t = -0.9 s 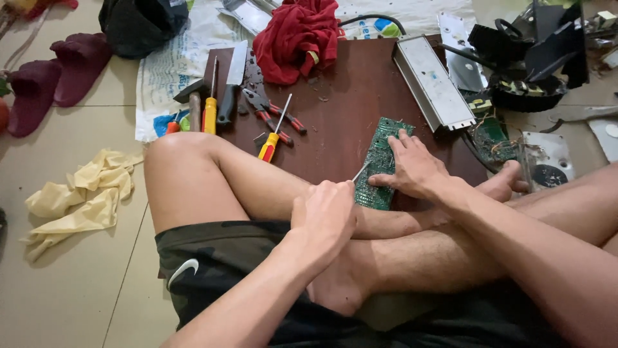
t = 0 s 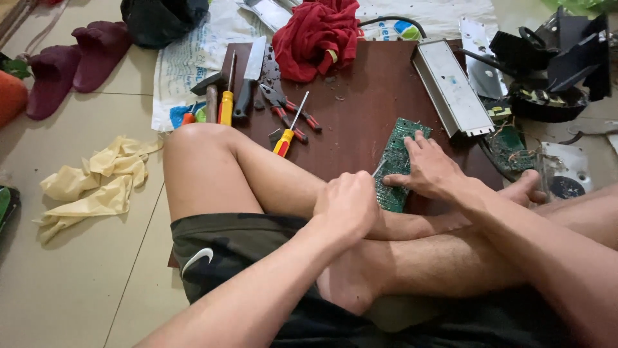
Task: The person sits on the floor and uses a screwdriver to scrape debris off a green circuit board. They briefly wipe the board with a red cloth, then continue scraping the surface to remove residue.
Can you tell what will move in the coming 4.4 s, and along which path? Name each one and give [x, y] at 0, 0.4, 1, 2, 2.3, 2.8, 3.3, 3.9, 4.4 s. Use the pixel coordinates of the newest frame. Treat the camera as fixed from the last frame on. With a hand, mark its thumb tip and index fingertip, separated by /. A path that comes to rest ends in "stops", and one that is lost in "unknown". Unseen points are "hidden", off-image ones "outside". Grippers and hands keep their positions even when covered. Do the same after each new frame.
orange-handled screwdriver: [368, 184] [341, 159] [364, 185] [364, 193] [364, 191] [377, 184] [368, 193] stops
left hand: [360, 199]/[360, 201] [343, 162]/[350, 153] [358, 198]/[357, 202] [356, 194]/[373, 197] [356, 197]/[372, 191] [375, 195]/[384, 202] [363, 208]/[366, 193] [367, 220]/[368, 203] [362, 212]/[369, 201]
right hand: [382, 182]/[409, 140] [385, 181]/[406, 137] [395, 184]/[414, 138] [393, 181]/[419, 150] stops

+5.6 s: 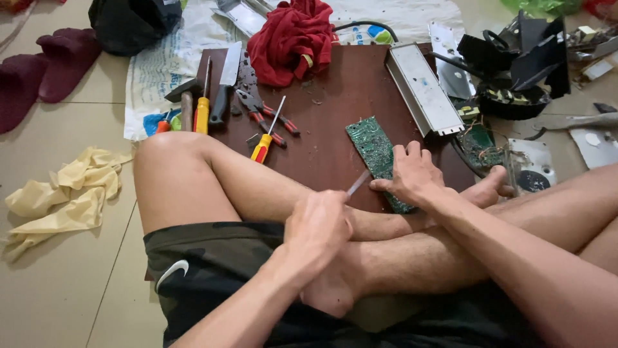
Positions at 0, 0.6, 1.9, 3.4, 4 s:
green circuit board: [380, 163] [378, 166] [384, 165] [327, 148] [346, 172]
orange-handled screwdriver: [345, 198] [347, 188] [350, 187] [330, 170] [346, 191]
left hand: [337, 216]/[344, 212] [345, 210]/[349, 198] [349, 206]/[351, 196] [333, 185]/[335, 185] [347, 213]/[346, 207]
right hand: [372, 185]/[400, 157] [367, 186]/[398, 164] [367, 182]/[403, 163] [374, 162]/[364, 126] [369, 187]/[379, 151]

